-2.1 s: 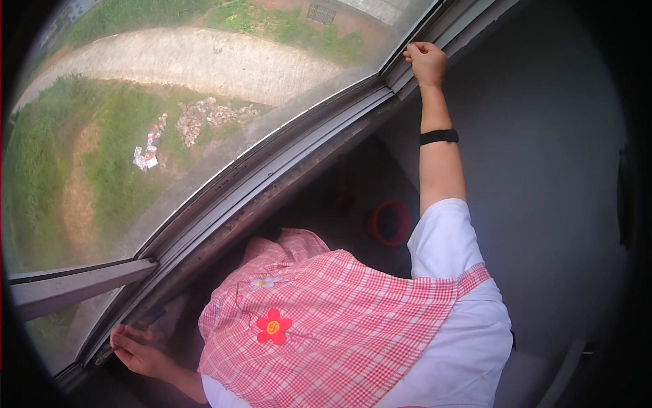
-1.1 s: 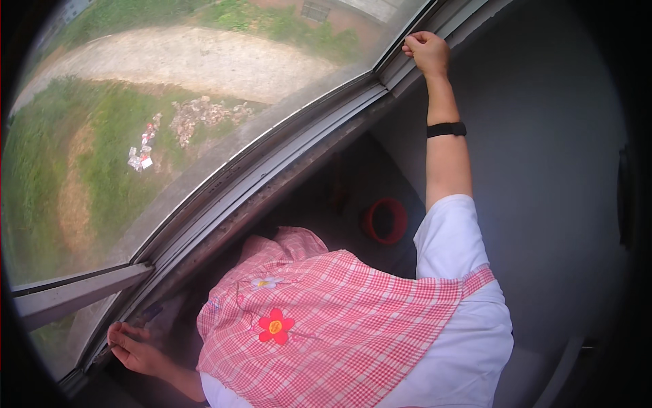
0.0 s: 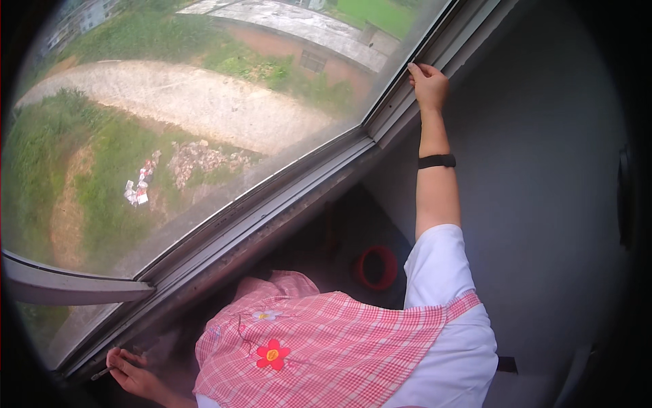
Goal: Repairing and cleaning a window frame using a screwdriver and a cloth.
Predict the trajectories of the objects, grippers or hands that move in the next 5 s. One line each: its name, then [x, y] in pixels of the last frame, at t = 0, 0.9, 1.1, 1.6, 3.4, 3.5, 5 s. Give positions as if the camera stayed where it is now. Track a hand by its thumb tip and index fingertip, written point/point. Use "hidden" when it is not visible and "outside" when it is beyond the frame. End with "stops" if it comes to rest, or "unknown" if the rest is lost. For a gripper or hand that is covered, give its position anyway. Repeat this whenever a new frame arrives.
flathead screwdriver with purple handle: [122, 361] [130, 362] [128, 357] [156, 364] hidden hidden outside
gray cloth: [158, 349] [167, 348] [167, 345] [188, 352] hidden hidden outside
left hand: [109, 356]/[115, 349] [116, 356]/[121, 347] [115, 351]/[121, 343] [141, 365]/[150, 354] unknown
right hand: [413, 65]/[415, 67] [421, 62]/[421, 68] [422, 60]/[425, 67] [438, 52]/[436, 57] outside outside outside

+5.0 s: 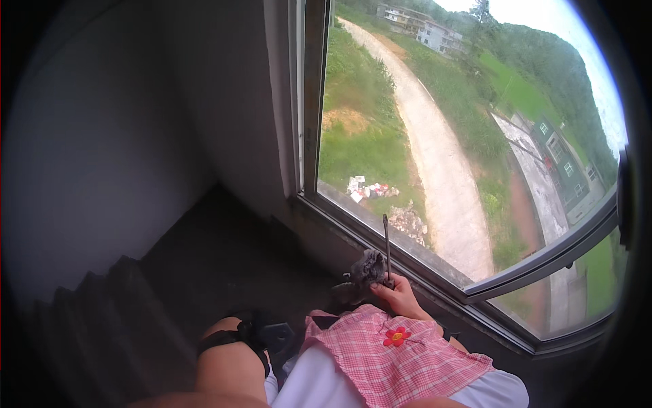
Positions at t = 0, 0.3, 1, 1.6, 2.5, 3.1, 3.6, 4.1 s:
flathead screwdriver with purple handle: [388, 260] [378, 254] [456, 294] [460, 300] [398, 301] [418, 292] [465, 293] [387, 273]
gray cloth: [367, 271] [355, 270] [425, 303] [424, 314] [372, 317] [393, 309] [417, 315] [391, 322]
sliding glass window sash with metal frame: [458, 133] [458, 133] [457, 144] [455, 132] [397, 121] [443, 160] [512, 193] [522, 201]
right hand: [372, 286]/[371, 286] [365, 282]/[364, 281] [431, 318]/[431, 315] [430, 327]/[430, 322] [360, 337]/[361, 331] [386, 321]/[390, 314] [432, 304]/[426, 298] [384, 316]/[389, 285]

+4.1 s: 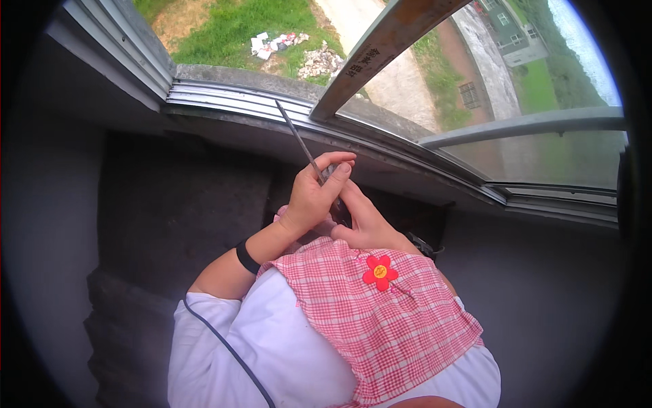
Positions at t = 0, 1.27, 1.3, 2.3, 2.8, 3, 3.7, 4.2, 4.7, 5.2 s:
flathead screwdriver with purple handle: [317, 168] [346, 109] [346, 106] [353, 47] [353, 41] [362, 40] [372, 54] [377, 46] outside [329, 89]
gray cloth: [339, 212] [297, 149] stops
sliding glass window sash with metal frame: [504, 82] [565, 131] [568, 131] [545, 101] [528, 111] stops
left hand: [346, 165]/[352, 157] [366, 113]/[374, 99] [369, 111]/[378, 99] [377, 59]/[393, 46] [382, 51]/[397, 42] [391, 53]/[405, 42] [406, 68]/[409, 56] [413, 69]/[414, 58] [451, 12]/[449, 10] [350, 101]/[356, 92]
right hand: [328, 226]/[323, 184] [425, 139]/[444, 131] [425, 137]/[444, 130] [433, 40]/[444, 44] [442, 32]/[451, 32] [449, 34]/[460, 33] [497, 69]/[507, 71] [513, 73]/[518, 80] [533, 13]/[532, 22] [420, 92]/[426, 95]

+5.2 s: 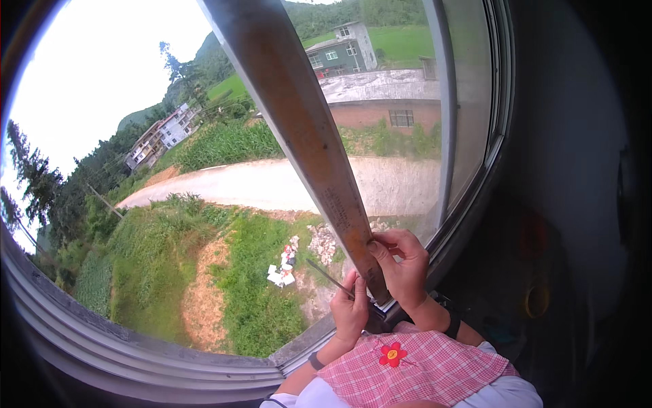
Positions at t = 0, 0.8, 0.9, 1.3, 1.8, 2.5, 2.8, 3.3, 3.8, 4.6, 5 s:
flathead screwdriver with purple handle: [345, 290] [393, 245] [394, 245] [404, 243] [441, 210] [419, 256] [296, 280] [411, 189] [411, 186] [393, 194] [396, 191]
left hand: [361, 280]/[357, 269] [406, 239]/[401, 231] [405, 237]/[402, 229] [416, 235]/[410, 227] [450, 203]/[446, 196] [429, 247]/[422, 239] [315, 255]/[306, 236] [407, 171]/[399, 175] [402, 170]/[398, 177] [386, 179]/[382, 185] [389, 176]/[385, 183]
right hand: [372, 246]/[377, 238] [427, 187]/[428, 186] [427, 184]/[427, 185] [447, 119]/[445, 111] outside outside [418, 83]/[437, 119] [426, 208]/[425, 221] [416, 207]/[413, 211] [401, 209]/[399, 213] [404, 207]/[401, 210]

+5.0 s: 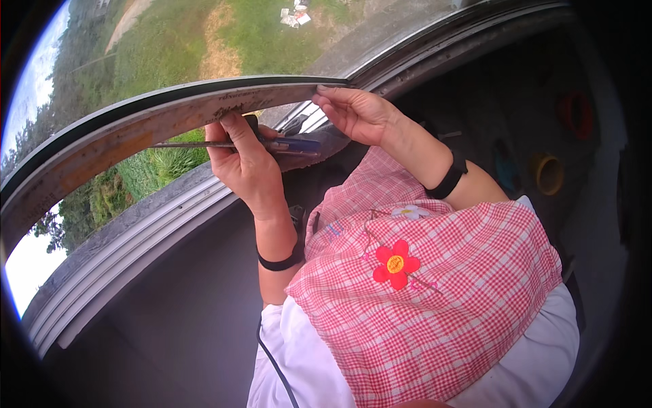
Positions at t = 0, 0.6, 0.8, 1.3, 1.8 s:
flathead screwdriver with purple handle: [242, 145] [243, 159] [234, 166] [230, 170] [238, 165]
left hand: [227, 113]/[237, 102] [231, 131]/[240, 121] [228, 138]/[235, 126] [221, 143]/[229, 130] [240, 135]/[248, 122]
right hand: [324, 88]/[319, 89] [316, 103]/[313, 102] [314, 108]/[310, 108] [309, 109]/[305, 108] [331, 107]/[322, 108]

